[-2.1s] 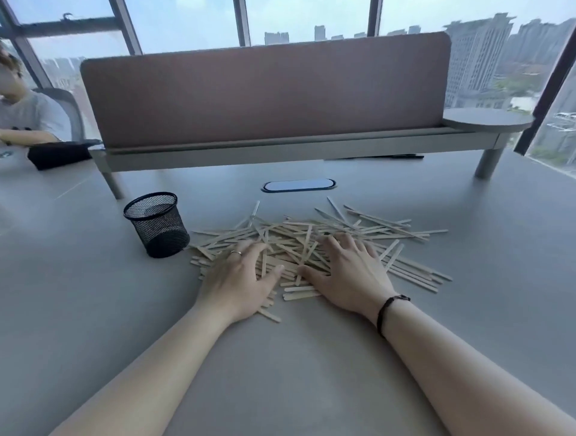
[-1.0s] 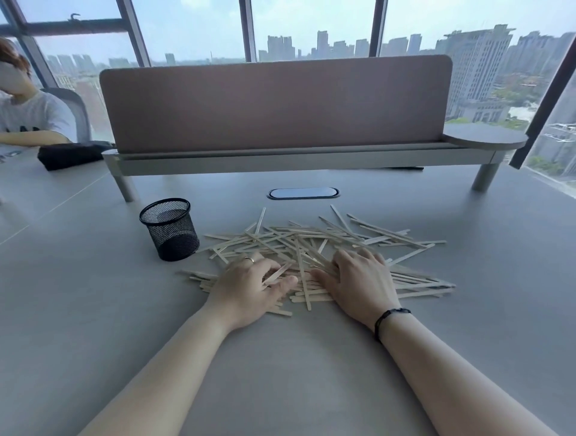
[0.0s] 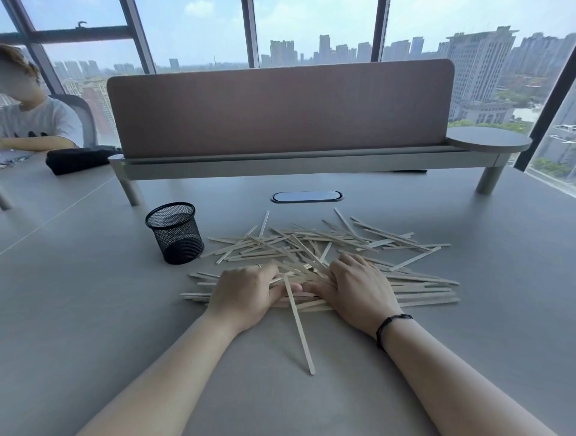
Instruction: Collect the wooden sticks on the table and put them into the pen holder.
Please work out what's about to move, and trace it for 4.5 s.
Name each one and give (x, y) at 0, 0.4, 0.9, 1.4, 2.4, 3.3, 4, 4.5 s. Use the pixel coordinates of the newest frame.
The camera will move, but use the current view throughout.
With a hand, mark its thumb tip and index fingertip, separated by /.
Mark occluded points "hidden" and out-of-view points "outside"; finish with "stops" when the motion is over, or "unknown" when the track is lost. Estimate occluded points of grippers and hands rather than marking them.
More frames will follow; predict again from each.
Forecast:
bunch of wooden sticks: (261, 280) (256, 258) (190, 220) (210, 227) (211, 229) (232, 236) (235, 247) (226, 254)
bunch of wooden sticks: (333, 274) (329, 273) (326, 271) (325, 274) (312, 231) (318, 252) (318, 238) (315, 249)
left hand: (300, 286)/(270, 283) (287, 256)/(248, 268) (218, 209)/(197, 226) (233, 211)/(216, 225) (222, 212)/(224, 244) (242, 219)/(240, 253) (257, 225)/(244, 266) (235, 216)/(226, 264)
right hand: (304, 286)/(338, 286) (309, 283)/(342, 279) (311, 279)/(344, 281) (308, 278)/(345, 286) (289, 233)/(321, 256) (289, 230)/(313, 262) (287, 210)/(309, 249) (293, 209)/(309, 248)

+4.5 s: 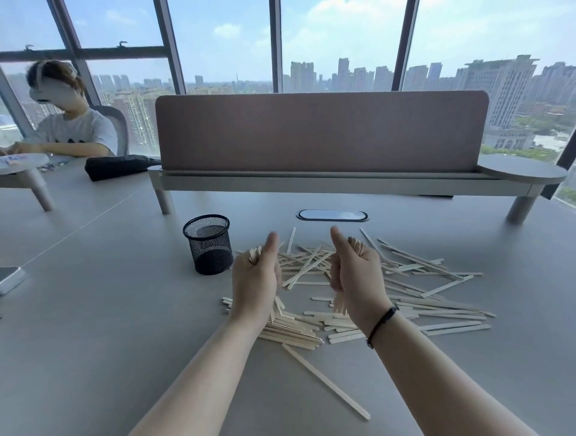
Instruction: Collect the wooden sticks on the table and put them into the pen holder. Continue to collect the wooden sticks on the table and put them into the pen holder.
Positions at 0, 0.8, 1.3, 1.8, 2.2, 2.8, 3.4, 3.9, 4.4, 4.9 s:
bunch of wooden sticks: (261, 268) (204, 230) (198, 234) (198, 234) (198, 234) hidden hidden hidden hidden hidden
bunch of wooden sticks: (348, 270) (273, 227) (217, 224) (218, 231) (218, 231) hidden hidden hidden hidden hidden
left hand: (276, 233)/(266, 279) (203, 181)/(202, 186) (149, 191)/(159, 194) (285, 292)/(275, 249) (317, 372)/(320, 290) (329, 316)/(317, 279) (325, 314)/(307, 279) (323, 312)/(297, 291) (324, 318)/(300, 296) (324, 318)/(297, 302)
right hand: (332, 229)/(347, 269) (253, 187)/(273, 209) (198, 171)/(201, 186) (312, 232)/(313, 227) (365, 297)/(372, 271) (367, 278)/(372, 257) (360, 283)/(359, 275) (350, 331)/(356, 276) (344, 314)/(356, 282) (343, 320)/(358, 275)

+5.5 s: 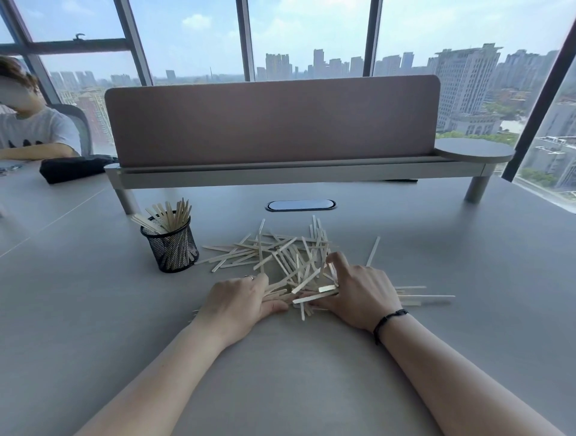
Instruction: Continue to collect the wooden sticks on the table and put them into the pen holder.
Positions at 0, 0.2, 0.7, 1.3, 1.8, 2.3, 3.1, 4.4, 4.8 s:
bunch of wooden sticks: (261, 293) (260, 288) (244, 258) (210, 243) (219, 254) (220, 257) (212, 260) (210, 270) (196, 266)
bunch of wooden sticks: (335, 289) (337, 285) (335, 275) (331, 262) (320, 257) (322, 215) (302, 243) (280, 237) (280, 253)
left hand: (289, 308)/(255, 297) (286, 302)/(251, 293) (253, 266)/(226, 278) (230, 237)/(217, 261) (242, 243)/(213, 279) (242, 247)/(217, 284) (234, 243)/(218, 277) (235, 240)/(215, 277) (215, 236)/(211, 272)
right hand: (306, 299)/(329, 260) (320, 286)/(332, 263) (312, 287)/(335, 273) (329, 269)/(312, 252) (322, 256)/(325, 264) (299, 206)/(309, 235) (265, 230)/(290, 256) (251, 207)/(257, 240) (245, 230)/(269, 247)

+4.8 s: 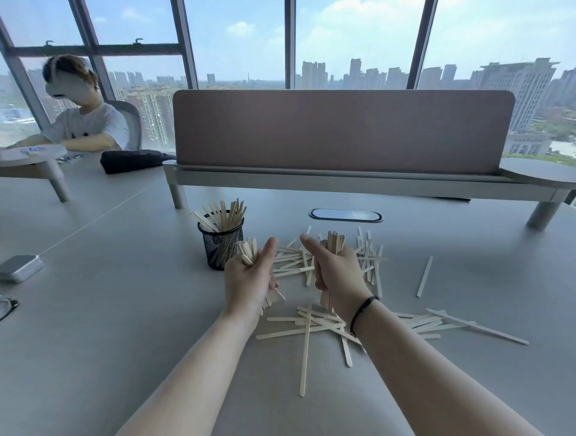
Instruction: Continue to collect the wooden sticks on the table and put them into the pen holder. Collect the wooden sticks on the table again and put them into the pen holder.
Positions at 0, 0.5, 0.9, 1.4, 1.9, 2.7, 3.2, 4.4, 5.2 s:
bunch of wooden sticks: (255, 268) (233, 265) (225, 258) (192, 196) (224, 208) (227, 225) hidden hidden hidden
bunch of wooden sticks: (331, 263) (257, 189) (229, 214) (234, 221) (234, 221) hidden hidden hidden hidden
left hand: (275, 240)/(270, 275) (246, 230)/(233, 266) (235, 231)/(224, 262) (196, 170)/(188, 192) (228, 180)/(225, 177) (248, 193)/(236, 168) (255, 190)/(246, 204) (301, 271)/(300, 273) (331, 304)/(310, 254)
right hand: (303, 237)/(327, 257) (240, 153)/(251, 183) (204, 160)/(213, 171) (266, 196)/(259, 199) (316, 246)/(312, 246) (364, 283)/(374, 268) (355, 294)/(365, 276) (348, 372)/(341, 288) (330, 316)/(333, 247)

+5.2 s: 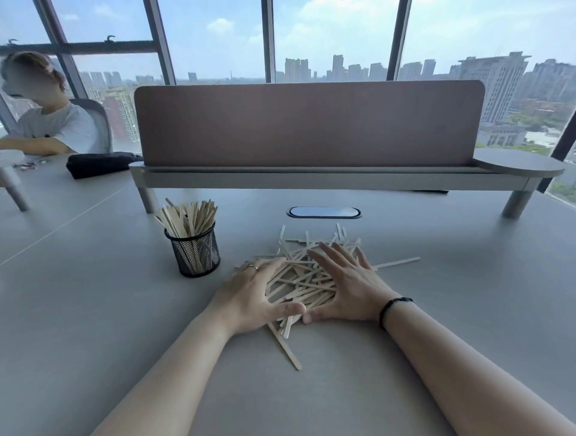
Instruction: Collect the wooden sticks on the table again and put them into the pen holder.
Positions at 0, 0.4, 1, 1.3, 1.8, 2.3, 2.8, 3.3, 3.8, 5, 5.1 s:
left hand: (304, 308)/(285, 255) (298, 330)/(287, 258) (305, 317)/(294, 268) (306, 339)/(289, 265) (309, 325)/(288, 255) (308, 324)/(288, 267) (302, 318)/(275, 282) (308, 315)/(292, 270) (298, 307)/(291, 275) (301, 303)/(278, 296) (301, 296)/(273, 293)
right hand: (304, 321)/(307, 247) (299, 243)/(312, 231) (312, 273)/(331, 283) (308, 278)/(328, 290) (319, 262)/(318, 264) (306, 266)/(301, 267) (323, 309)/(327, 276) (309, 311)/(327, 262) (299, 313)/(309, 274) (300, 314)/(338, 295) (308, 303)/(340, 291)

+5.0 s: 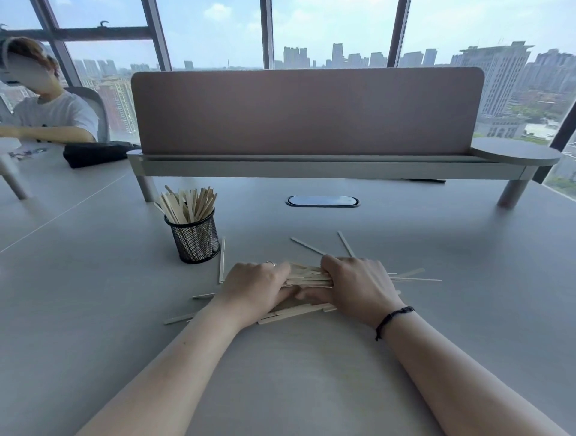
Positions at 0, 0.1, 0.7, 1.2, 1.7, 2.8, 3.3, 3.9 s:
bunch of wooden sticks: (275, 280) (272, 276) (268, 241) (263, 245) (218, 219) (256, 264) (252, 264) (234, 253)
bunch of wooden sticks: (337, 279) (337, 274) (339, 257) (343, 230) (344, 192) (316, 259) (321, 268) (320, 267)
left hand: (299, 287)/(277, 281) (299, 280)/(272, 278) (279, 244)/(262, 250) (289, 264)/(253, 259) (246, 210)/(228, 228) (282, 231)/(272, 237) (280, 232)/(262, 253) (245, 209)/(246, 258)
right hand: (299, 296)/(335, 279) (306, 287)/(337, 275) (331, 257)/(352, 266) (328, 227)/(358, 250) (319, 169)/(341, 213) (285, 241)/(296, 263) (288, 243)/(313, 272) (297, 222)/(323, 259)

